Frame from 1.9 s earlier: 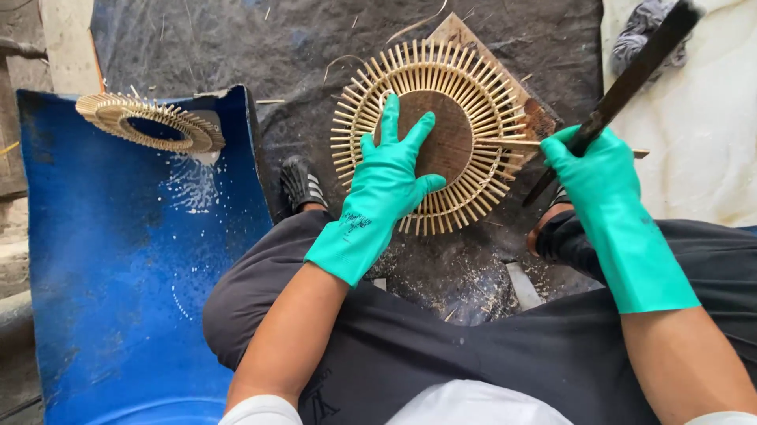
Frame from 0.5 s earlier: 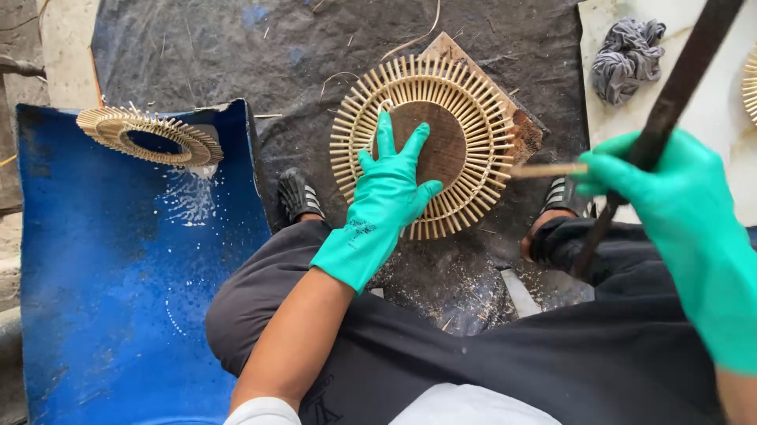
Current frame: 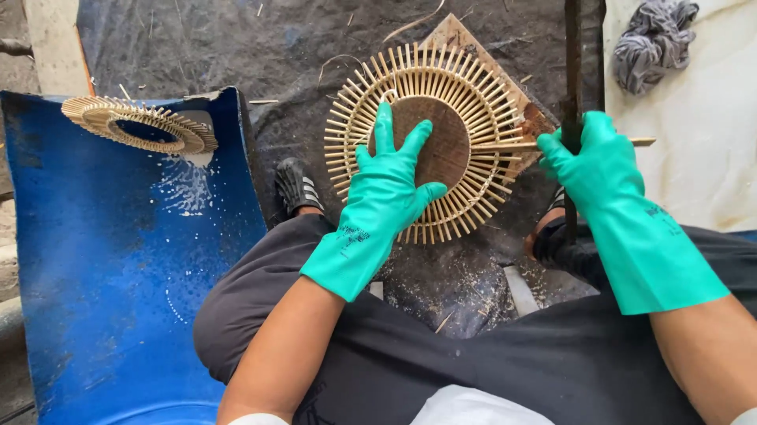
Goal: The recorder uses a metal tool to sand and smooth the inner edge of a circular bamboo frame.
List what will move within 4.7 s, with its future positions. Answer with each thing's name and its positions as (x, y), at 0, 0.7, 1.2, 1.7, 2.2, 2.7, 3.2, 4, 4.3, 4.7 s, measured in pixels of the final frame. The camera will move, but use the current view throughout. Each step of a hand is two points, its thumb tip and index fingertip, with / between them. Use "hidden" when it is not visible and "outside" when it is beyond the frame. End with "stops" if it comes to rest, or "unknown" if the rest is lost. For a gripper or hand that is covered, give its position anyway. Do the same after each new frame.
long dark metal file: (572, 118) (560, 115) (579, 114) (558, 117) (580, 115) (650, 131) (647, 211) (587, 118) (621, 123) (645, 174)
flat bamboo stick: (558, 144) (550, 137) (563, 132) (548, 139) (565, 131) (572, 126) (530, 185) (553, 147) (557, 151) (530, 165)
left hand: (440, 191)/(425, 121) (435, 190)/(415, 119) (428, 182)/(416, 116) (435, 187)/(422, 116) (438, 188)/(430, 119) (434, 185)/(431, 120) (435, 187)/(432, 116) (436, 188)/(428, 118) (430, 188)/(431, 123) (433, 180)/(434, 119)
right hand: (544, 137)/(569, 138) (533, 131)/(556, 134) (547, 124)/(563, 132) (532, 132)/(551, 134) (550, 122)/(563, 125) (613, 109)/(598, 121) (542, 189)/(535, 164) (545, 145)/(555, 150) (569, 146)/(572, 145) (547, 156)/(544, 145)

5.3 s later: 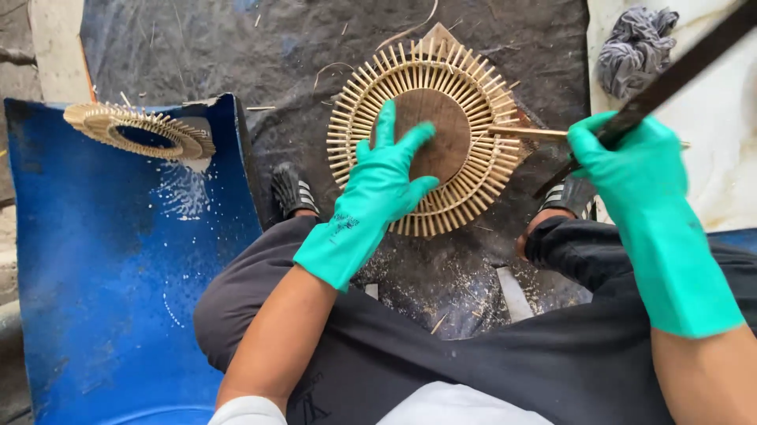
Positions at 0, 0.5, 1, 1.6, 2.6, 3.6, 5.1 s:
long dark metal file: (633, 112) (589, 109) (615, 104) (629, 123) (582, 99) (570, 94) (562, 122)
flat bamboo stick: (580, 137) (554, 138) (580, 124) (537, 148) (541, 131) (529, 132) (518, 150)
left hand: (430, 188)/(429, 128) (427, 192)/(428, 118) (433, 191)/(430, 126) (432, 191)/(433, 127) (424, 199)/(429, 144) (422, 201)/(423, 135) (368, 150)/(321, 119)
right hand: (576, 129)/(579, 129) (542, 138)/(548, 141) (570, 125)/(578, 127) (557, 132)/(555, 127) (539, 133)/(547, 136) (532, 130)/(539, 134) (531, 131)/(544, 145)

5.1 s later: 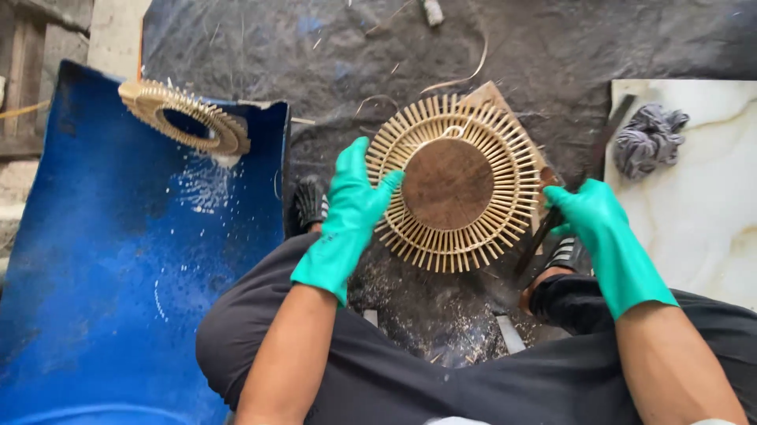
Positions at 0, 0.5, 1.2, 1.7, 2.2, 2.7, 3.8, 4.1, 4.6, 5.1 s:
long dark metal file: (576, 183) (541, 165) stops
flat bamboo stick: (545, 201) (552, 221) stops
round bamboo frame with large wooden center: (448, 183) (460, 192) (473, 188) (474, 220) (484, 188) (482, 184) (632, 100) (619, 55) hidden hidden
round bamboo frame with small wooden center: hidden hidden hidden hidden hidden hidden (665, 231) (604, 194) (480, 161) (471, 177)
left hand: (399, 174)/(361, 138) (461, 189)/(432, 125) (488, 200)/(443, 125) (498, 186)/(498, 131) (421, 180)/(393, 149) (453, 201)/(415, 140) (675, 247)/(691, 191) (603, 191)/(608, 133) (483, 166)/(463, 145) (499, 214)/(485, 137)
right hand: (547, 186)/(556, 201) (550, 145)/(562, 155) (497, 126)/(499, 127) (534, 37)/(529, 42) (598, 167)/(613, 179) (542, 187)/(561, 202) (571, 147)/(558, 141) (599, 158)/(594, 160) (554, 159)/(563, 180) (543, 159)/(527, 164)

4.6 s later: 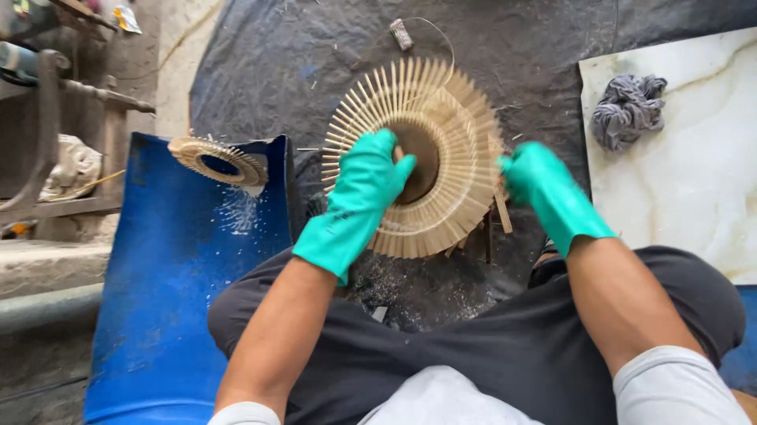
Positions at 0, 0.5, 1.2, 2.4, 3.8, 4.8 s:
long dark metal file: hidden (488, 176) (522, 189) (520, 276) stops
round bamboo frame with small wooden center: (410, 158) (413, 175) (398, 185) stops
left hand: (413, 162)/(394, 146) (442, 205)/(420, 139) (427, 211)/(412, 152) (421, 217)/(421, 156) (426, 214)/(429, 160) (430, 209)/(425, 152)
right hand: (496, 154)/(511, 172) (496, 157)/(483, 164) (524, 171)/(506, 168) (510, 246)/(502, 231) (511, 243)/(503, 227) (508, 246)/(501, 232)

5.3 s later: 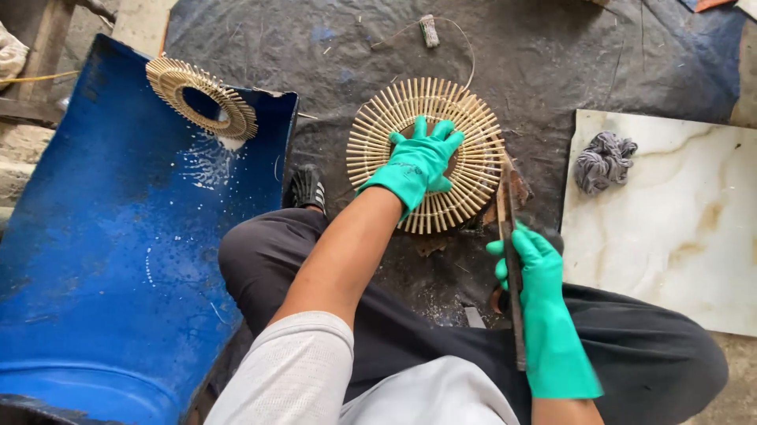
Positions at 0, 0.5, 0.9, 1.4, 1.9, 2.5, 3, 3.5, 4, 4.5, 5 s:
round bamboo frame with small wooden center: (425, 155) (428, 154) (428, 155) (431, 151) (431, 152) (432, 150) (434, 149) stops
left hand: (445, 193)/(460, 137) (452, 184)/(459, 133) (447, 190)/(460, 132) (454, 184)/(466, 132) (450, 183)/(468, 134) (460, 178)/(467, 131) (457, 185)/(472, 133) (463, 181)/(466, 124) (467, 179)/(472, 135) (458, 183)/(474, 143) (468, 180)/(474, 151)

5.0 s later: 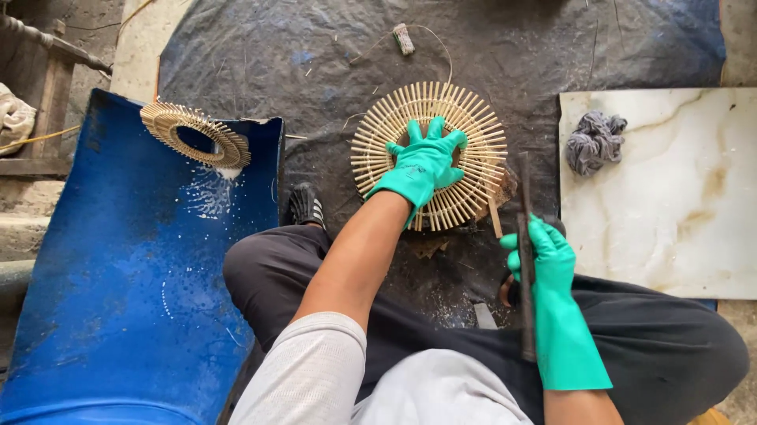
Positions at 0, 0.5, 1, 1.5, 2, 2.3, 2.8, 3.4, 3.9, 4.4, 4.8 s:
left hand: (460, 178)/(462, 149) (455, 186)/(463, 136) (460, 180)/(462, 134) (455, 183)/(463, 138) (459, 181)/(464, 140) (453, 184)/(466, 148) (456, 183)/(456, 132) (453, 185)/(461, 139) (454, 184)/(456, 130) (450, 189)/(458, 135) (455, 184)/(461, 144)

